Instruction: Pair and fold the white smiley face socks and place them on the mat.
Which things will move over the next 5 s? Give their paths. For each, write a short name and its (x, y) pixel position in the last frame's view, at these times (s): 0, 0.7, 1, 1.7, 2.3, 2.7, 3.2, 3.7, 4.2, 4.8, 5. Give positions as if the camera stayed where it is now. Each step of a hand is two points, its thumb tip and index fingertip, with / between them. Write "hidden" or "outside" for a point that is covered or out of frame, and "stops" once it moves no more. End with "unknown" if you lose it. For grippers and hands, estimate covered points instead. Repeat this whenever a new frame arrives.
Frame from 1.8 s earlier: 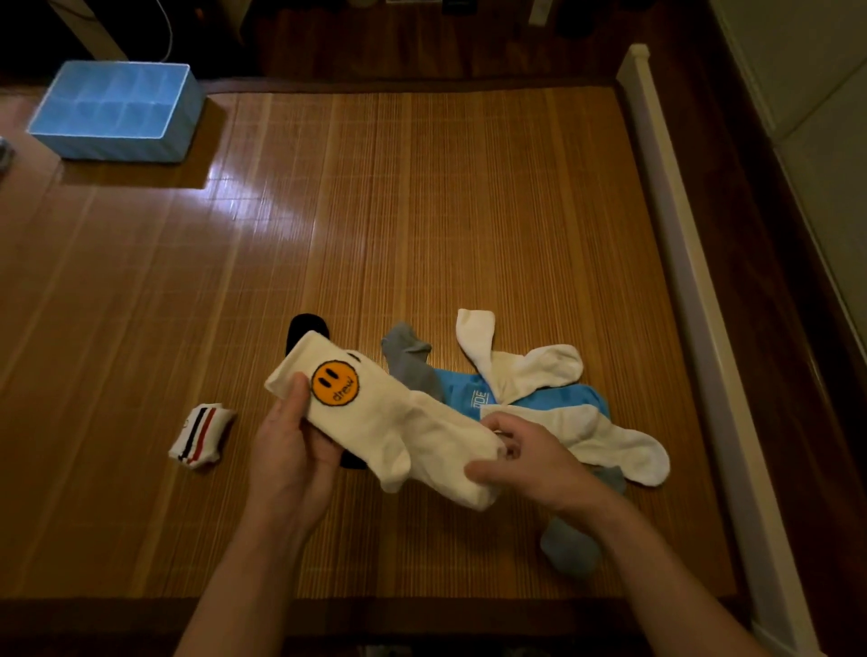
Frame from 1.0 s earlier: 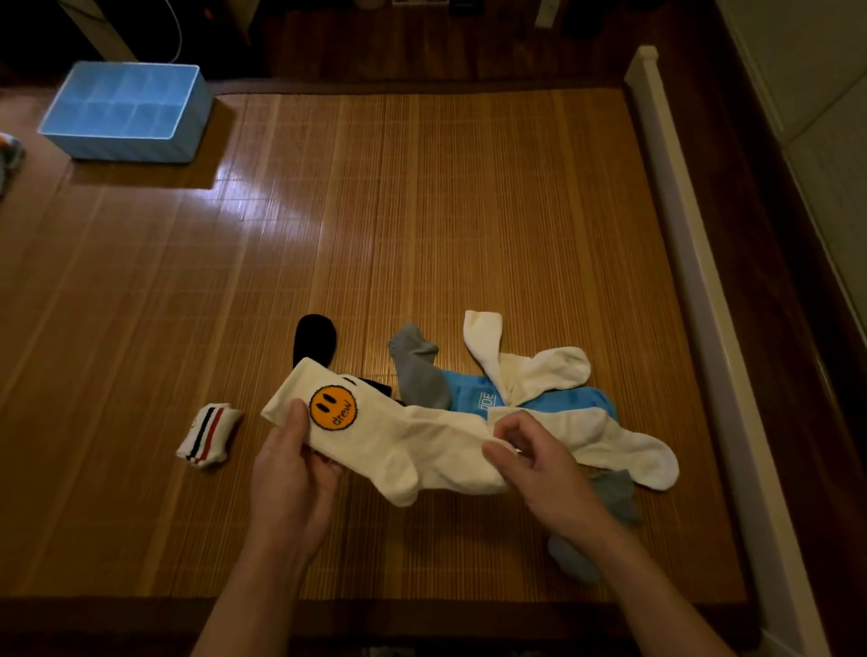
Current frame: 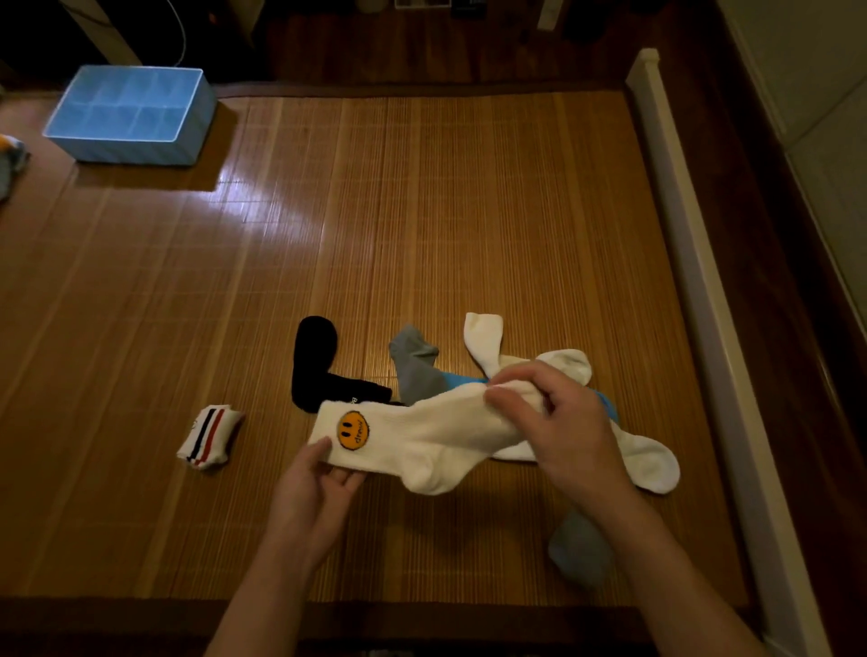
pair of white smiley face socks: (427, 438) (467, 437) (454, 424) (434, 424) (435, 419) (436, 402) (466, 394) (476, 425) (506, 413) (511, 399) (503, 408)
left hand: (333, 437)/(334, 421) (459, 390)/(468, 378) (448, 395)/(452, 375) (382, 381)/(405, 367) (364, 377)/(396, 362) (331, 375)/(358, 364) (488, 442)/(461, 386) (482, 450)/(484, 439) (476, 443)/(486, 439) (489, 461)/(486, 422) (494, 464)/(489, 440)
right hand: (489, 389)/(486, 385) (502, 302)/(481, 338) (483, 397)/(465, 387) (497, 433)/(478, 436) (487, 465)/(498, 438) (533, 423)/(532, 401) (473, 349)/(456, 331) (483, 329)/(478, 318) (528, 287)/(531, 282) (535, 276)/(539, 265) (528, 293)/(534, 276)

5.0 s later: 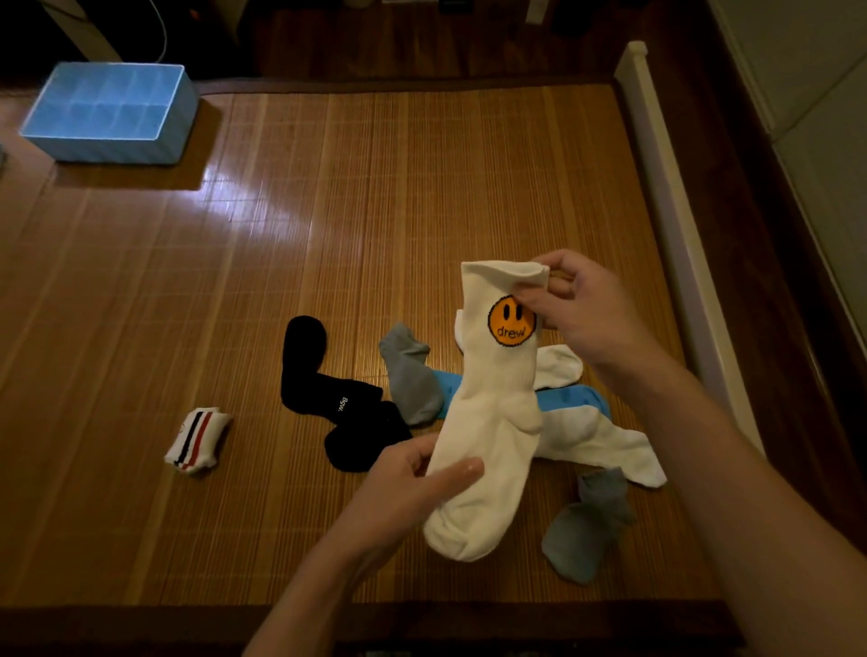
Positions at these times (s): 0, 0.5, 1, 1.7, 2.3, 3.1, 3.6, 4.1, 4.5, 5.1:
pair of white smiley face socks: (492, 406) (455, 453) (486, 465) (460, 481) (466, 431) (471, 440) (455, 505) (450, 512) (451, 462) (452, 456)
left hand: (483, 464)/(478, 439) (452, 432)/(474, 429) (490, 479)/(489, 436) (452, 511)/(460, 451) (429, 481)/(424, 427) (463, 447)/(463, 425) (449, 538)/(458, 526) (449, 535)/(453, 529) (440, 484)/(443, 478) (423, 543)/(442, 492)
right hand: (515, 289)/(521, 272) (477, 501)/(453, 456) (499, 385)/(481, 393) (469, 422)/(463, 439) (496, 389)/(491, 379) (477, 447)/(467, 413) (470, 538)/(463, 519) (466, 530)/(461, 527) (457, 481)/(453, 475) (460, 483)/(458, 470)

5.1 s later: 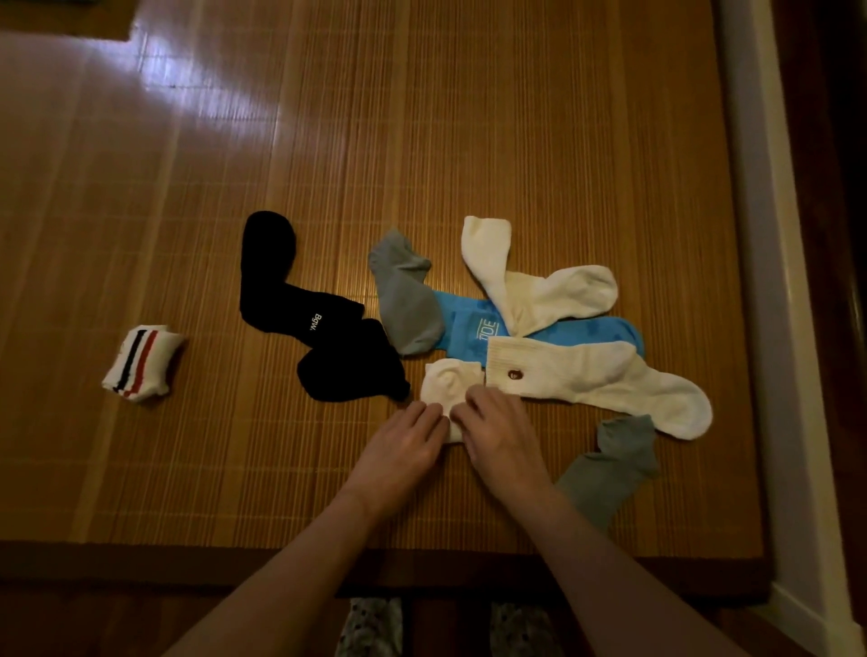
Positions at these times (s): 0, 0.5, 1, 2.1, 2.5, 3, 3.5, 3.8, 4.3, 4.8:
pair of white smiley face socks: (451, 394) (455, 388) (459, 381) (474, 376) (470, 369) (463, 376) (370, 309) (350, 365) (298, 360) (186, 336)
left hand: (413, 489)/(437, 434) (443, 430)/(453, 407) (444, 420)/(460, 381) (451, 385)/(459, 338) (451, 368)/(460, 325) (477, 397)/(468, 352) (427, 319)/(438, 309) (404, 407)/(422, 350) (341, 373)/(357, 365) (215, 358)/(175, 309)
right hand: (460, 426)/(457, 411) (466, 418)/(460, 401) (462, 396)/(459, 379) (470, 372)/(472, 356) (459, 389)/(471, 357) (461, 396)/(455, 357) (360, 296)/(353, 298) (304, 327)/(294, 315) (247, 293)/(264, 331) (161, 268)/(173, 310)

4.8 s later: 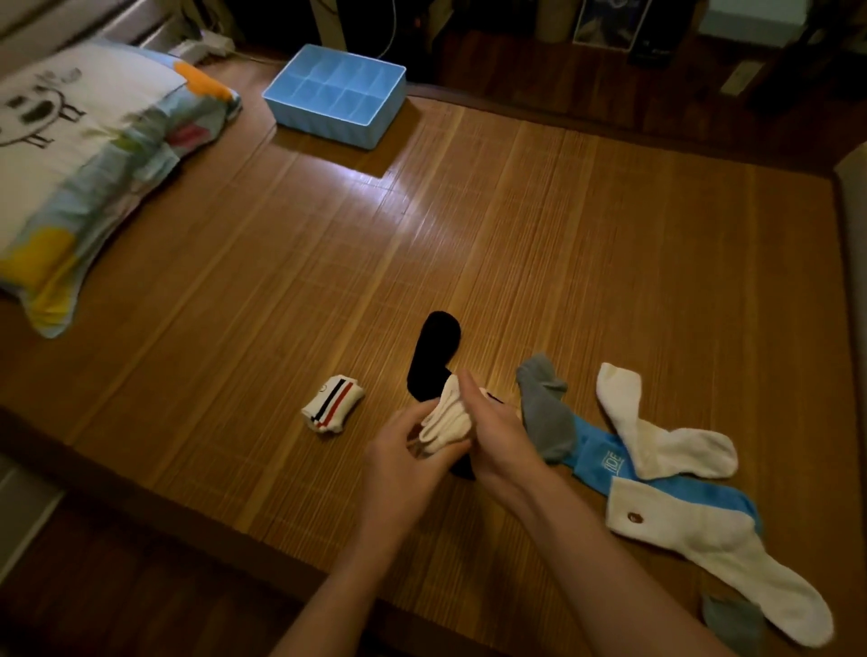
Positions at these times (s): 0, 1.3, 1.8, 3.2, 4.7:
pair of white smiley face socks: (448, 416) (353, 410) (364, 417) (366, 448) (330, 426)
left hand: (467, 438)/(445, 395) (340, 415)/(347, 417) (330, 444)/(337, 441) (354, 457)/(358, 431) (335, 443)/(316, 428)
right hand: (456, 371)/(434, 393) (350, 401)/(341, 392) (353, 424)/(366, 399) (349, 455)/(350, 421) (347, 432)/(345, 407)

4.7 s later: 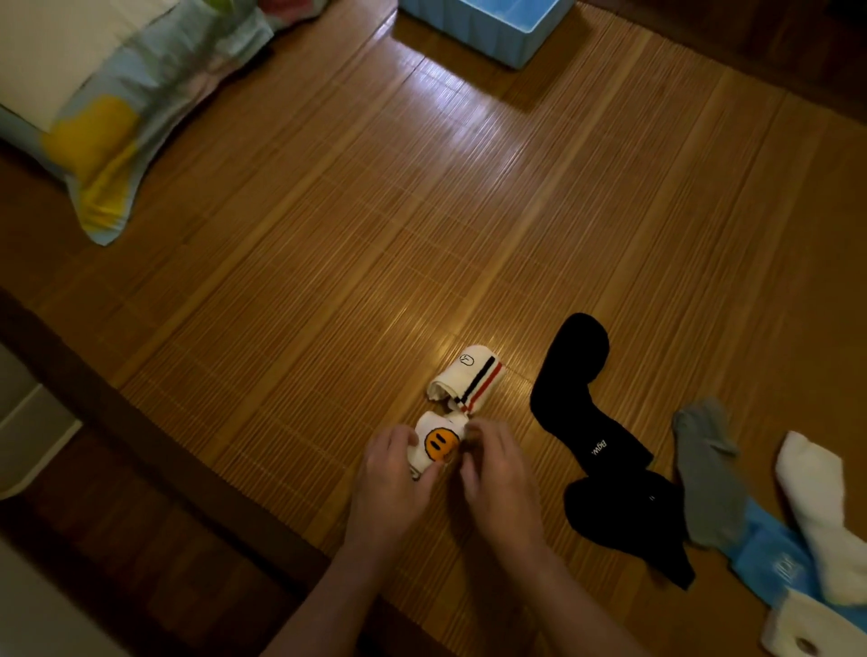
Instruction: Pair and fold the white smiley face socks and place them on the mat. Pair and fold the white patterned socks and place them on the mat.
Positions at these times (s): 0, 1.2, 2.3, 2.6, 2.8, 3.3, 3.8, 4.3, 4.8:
white sock with small brown logo: (816, 631) (816, 631) (777, 628) (756, 571) (683, 498) (638, 483) (696, 552) (691, 608) (705, 564)
white sock with small brown logo: (825, 522) (825, 522) (825, 522) (825, 522) (825, 522) (820, 526) (848, 547) outside outside
left hand: (441, 465)/(420, 441) (656, 525)/(656, 518) outside outside (824, 518)/(827, 503) (744, 499)/(733, 479) outside outside outside
right hand: (462, 458)/(464, 425) (778, 606)/(773, 576) outside outside outside (841, 578)/(830, 555) outside outside outside

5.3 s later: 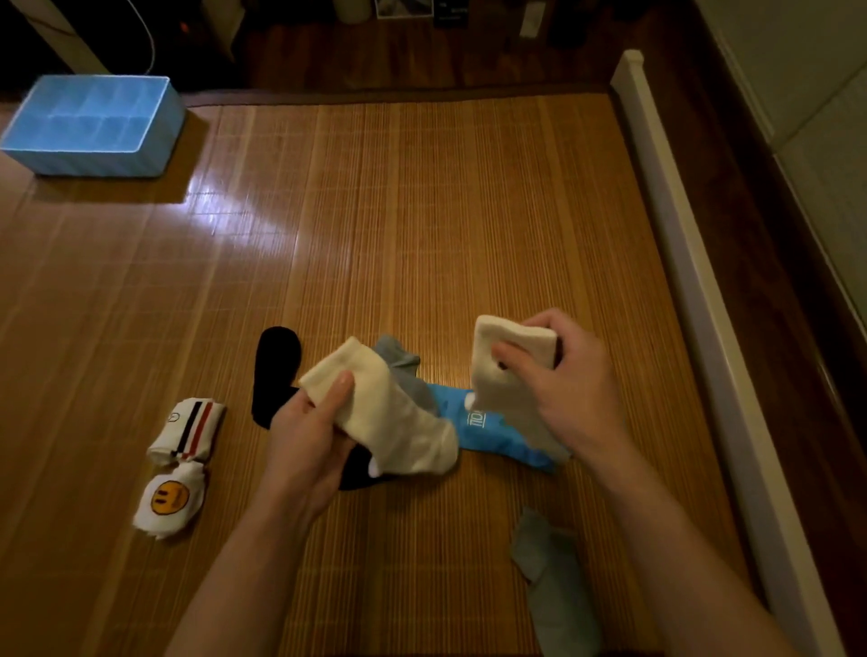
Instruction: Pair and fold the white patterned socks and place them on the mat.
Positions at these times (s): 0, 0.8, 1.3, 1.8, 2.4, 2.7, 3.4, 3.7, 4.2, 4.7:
white sock with small brown logo: (383, 413) (426, 343) (425, 339) (420, 347) (448, 373) (453, 396) (472, 428) (477, 405) (477, 417) (489, 427)
white sock with small brown logo: (512, 379) (445, 422) (433, 399) (441, 413) (462, 373) (462, 399) (481, 430) (486, 408) (484, 421) (498, 431)
left hand: (348, 376)/(358, 370) (422, 356)/(449, 348) (403, 345)/(447, 340) (446, 385)/(454, 340) (458, 435)/(449, 414) (431, 427)/(433, 397) (451, 452)/(440, 423) (452, 436)/(449, 416) (449, 435)/(449, 431) (457, 453)/(472, 469)
right hand: (495, 345)/(512, 342) (423, 388)/(429, 372) (421, 381)/(436, 363) (425, 368)/(444, 346) (498, 272)/(496, 265) (530, 298)/(546, 278) (540, 338)/(538, 334) (547, 328)/(544, 324) (561, 346)/(554, 351) (554, 328)/(545, 334)

